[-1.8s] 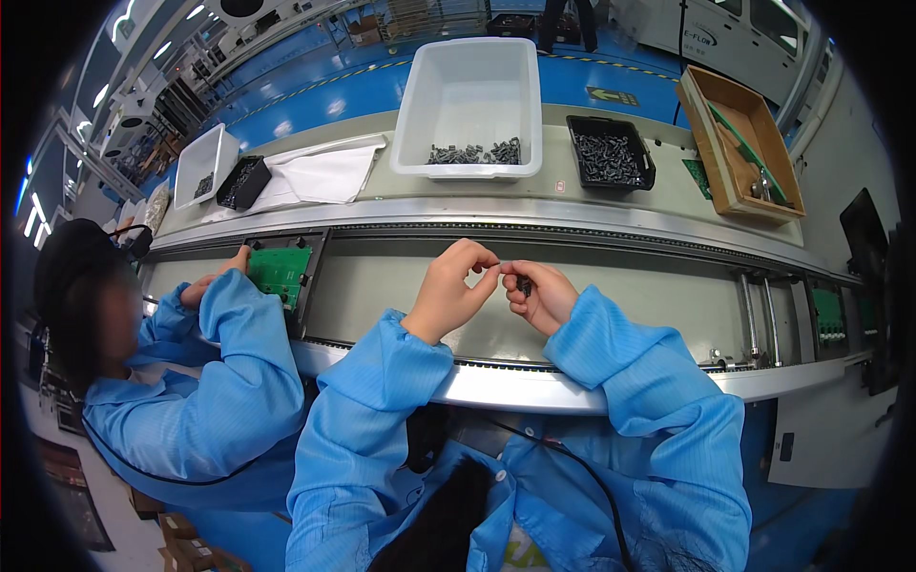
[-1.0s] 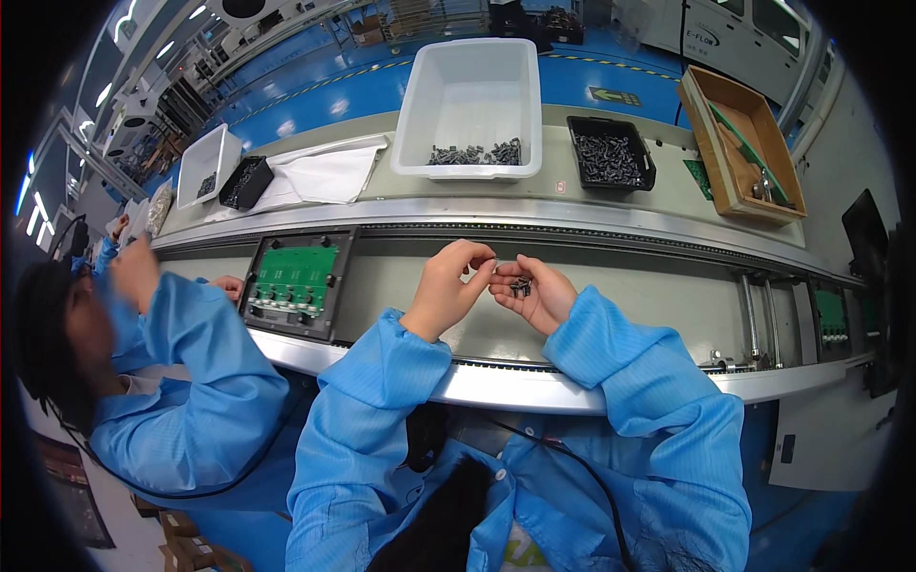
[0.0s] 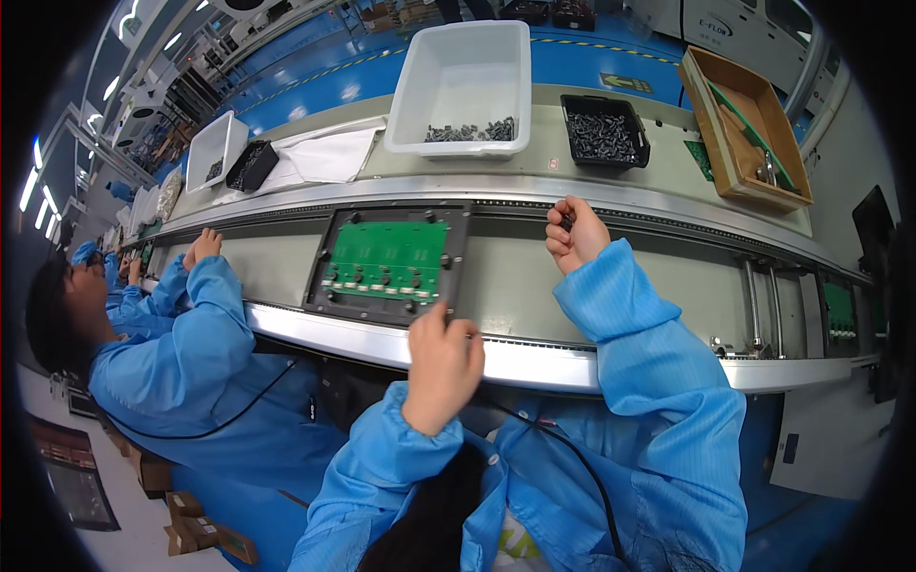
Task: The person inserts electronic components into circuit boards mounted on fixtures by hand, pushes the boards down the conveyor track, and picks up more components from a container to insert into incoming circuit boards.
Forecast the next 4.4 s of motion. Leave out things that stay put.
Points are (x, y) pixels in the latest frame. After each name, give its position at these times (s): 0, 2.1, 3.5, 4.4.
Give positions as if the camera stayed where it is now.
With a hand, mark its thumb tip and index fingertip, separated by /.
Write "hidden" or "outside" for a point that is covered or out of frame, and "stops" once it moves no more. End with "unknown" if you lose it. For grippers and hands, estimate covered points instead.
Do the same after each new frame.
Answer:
black fixture with green circuit board: (388, 263) (511, 253) stops
handful of small black capacitors: (567, 220) (566, 212) (573, 209) (537, 221)
left hand: (475, 340)/(469, 333) (514, 281)/(515, 281) (510, 274)/(516, 272) (522, 231)/(521, 222)
right hand: (568, 198)/(562, 205) (568, 191)/(563, 195) (575, 189)/(570, 192) (556, 182)/(511, 197)

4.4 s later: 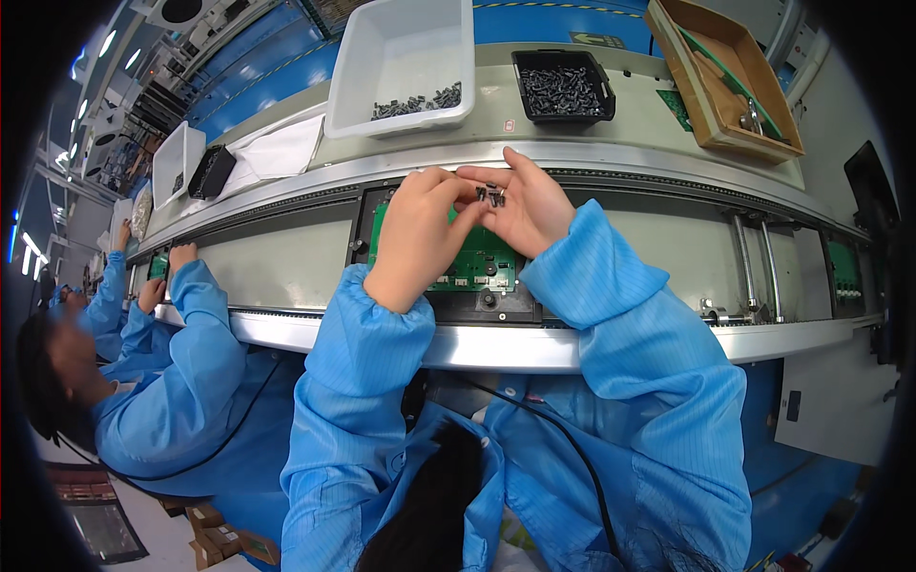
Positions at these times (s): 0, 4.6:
handful of small black capacitors: (491, 196) (558, 187)
left hand: (473, 210)/(471, 200) (466, 265)/(470, 260)
right hand: (508, 151)/(461, 173) (550, 166)/(548, 175)

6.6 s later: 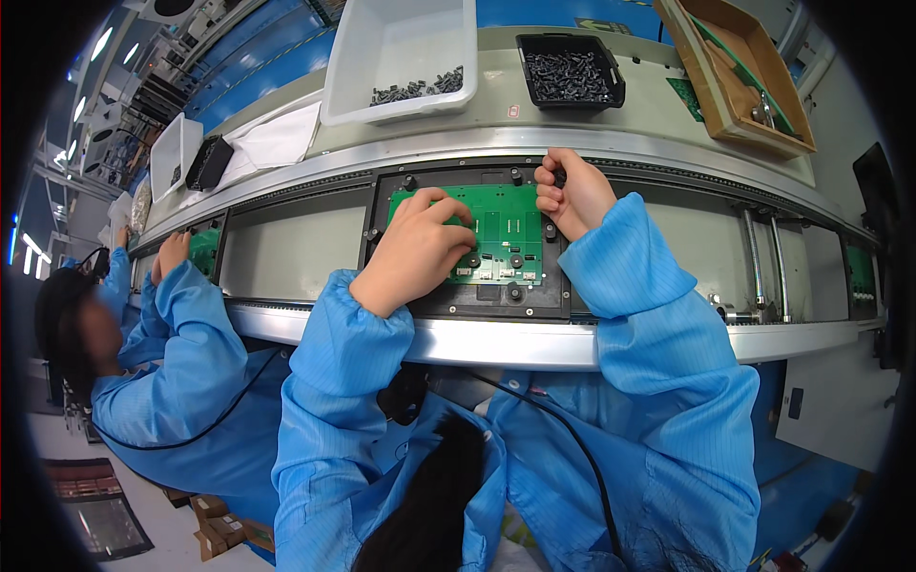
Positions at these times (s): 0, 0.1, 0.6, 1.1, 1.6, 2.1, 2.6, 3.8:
handful of small black capacitors: (560, 176) (560, 175) (559, 172) (525, 196) (523, 202) (537, 188) hidden (572, 165)
left hand: (459, 250)/(464, 246) (461, 250)/(465, 246) (484, 258)/(485, 249) (489, 209)/(488, 197) (474, 213)/(477, 198) (429, 224)/(429, 213) (404, 229)/(402, 217) (399, 237)/(404, 221)
right hand: (552, 153)/(549, 162) (552, 153)/(549, 162) (552, 148)/(549, 157) (541, 148)/(495, 170) (534, 153)/(486, 182) (547, 143)/(505, 162) (601, 135)/(602, 148) (572, 142)/(565, 148)

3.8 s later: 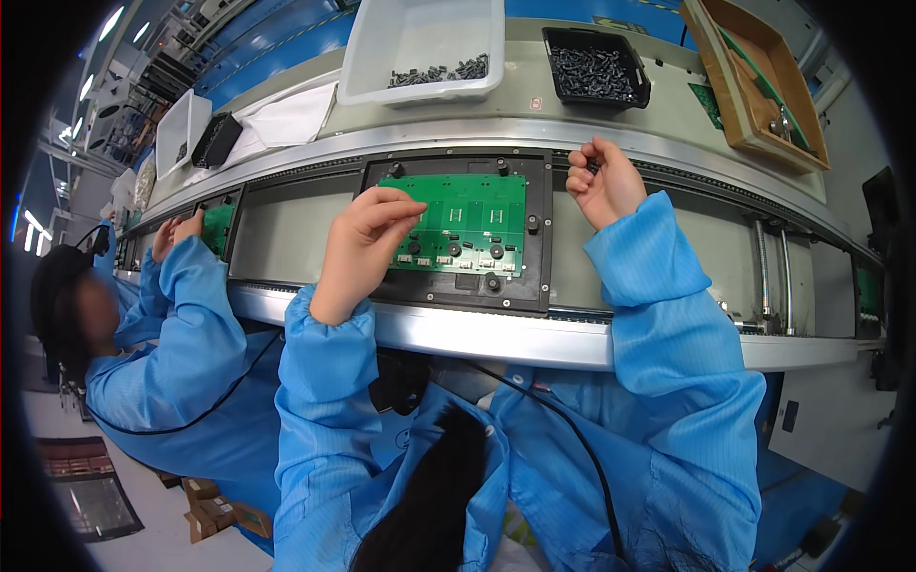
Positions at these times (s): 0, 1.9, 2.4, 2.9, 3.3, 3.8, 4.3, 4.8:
handful of small black capacitors: (594, 163) (599, 164) (601, 163) (592, 168) (584, 173) (581, 173) (560, 184) (547, 194)
left hand: (414, 225)/(421, 209) (446, 256)/(456, 244) (438, 246)/(441, 240) (434, 238)/(435, 234) (435, 239)/(442, 233) (460, 241)/(466, 233) (494, 220)/(500, 208) (516, 202)/(518, 189)

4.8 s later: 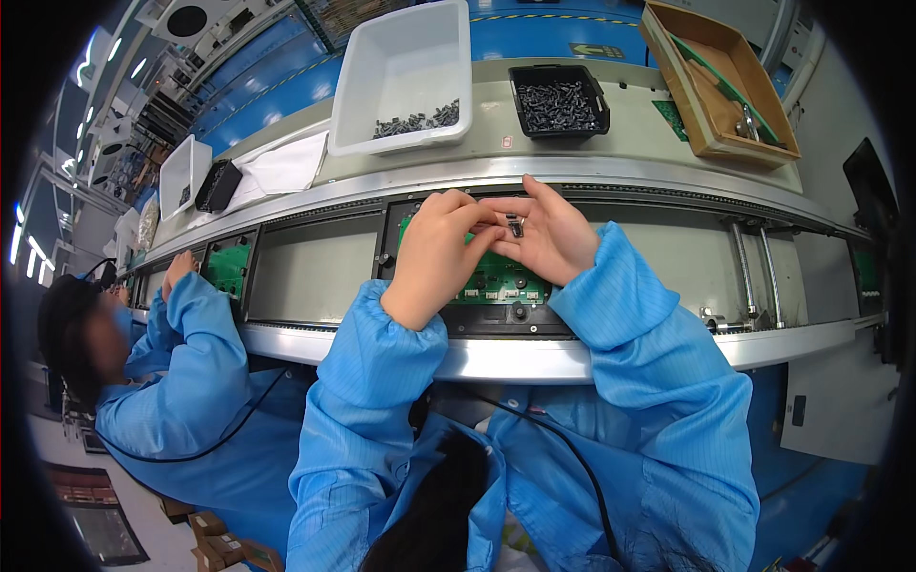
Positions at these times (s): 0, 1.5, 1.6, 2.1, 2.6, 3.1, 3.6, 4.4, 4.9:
black fixture with green circuit board: (474, 263) (474, 263) (474, 263) (474, 263) (474, 263) (474, 263) (474, 263) (417, 260) (445, 254)
handful of small black capacitors: (515, 226) (534, 209) (533, 209) (532, 207) (566, 183) (569, 187) hidden hidden hidden
left hand: (487, 236)/(488, 224) (419, 281)/(422, 275) (421, 280)/(423, 274) (425, 277)/(427, 274) (410, 272)/(412, 270) (415, 271)/(420, 268) (370, 202)/(372, 196) (377, 191)/(383, 189) (376, 199)/(381, 197)
right hand: (526, 179)/(478, 206) (542, 164)/(498, 183) (541, 164)/(497, 182) (543, 162)/(497, 178) (570, 150)/(544, 153) (569, 152)/(550, 157) (556, 163)/(560, 180) (413, 286)/(409, 290) (437, 290)/(438, 290)

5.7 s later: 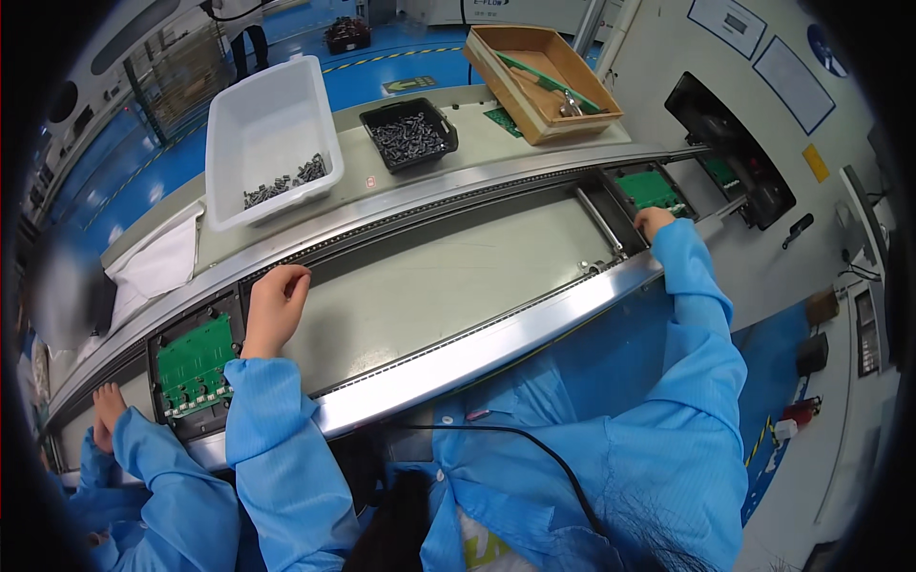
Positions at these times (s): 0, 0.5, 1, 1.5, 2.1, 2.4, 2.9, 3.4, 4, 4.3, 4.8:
black fixture with green circuit board: (648, 196) (634, 211) stops
black fixture with green circuit board: (196, 368) (196, 368) (210, 370) (205, 372) (218, 358) (215, 366) stops
left hand: (305, 282)/(307, 276) (330, 275)/(330, 269) (268, 269)/(261, 261) (259, 287)/(249, 281) (173, 349)/(166, 346) (228, 315)/(223, 309) (257, 337)/(254, 334) (244, 334)/(243, 330) (219, 335)/(211, 329) (218, 334)/(211, 329) (217, 327)/(211, 318)
right hand: (646, 226)/(636, 227) (525, 205)/(506, 207) (279, 344)/(260, 342) (276, 353)/(262, 335) (289, 325)/(279, 335) (259, 267)/(238, 283) (257, 286)/(233, 312) (269, 278)/(243, 303) (305, 267)/(301, 277) (306, 277)/(307, 285) (296, 283)/(293, 293)

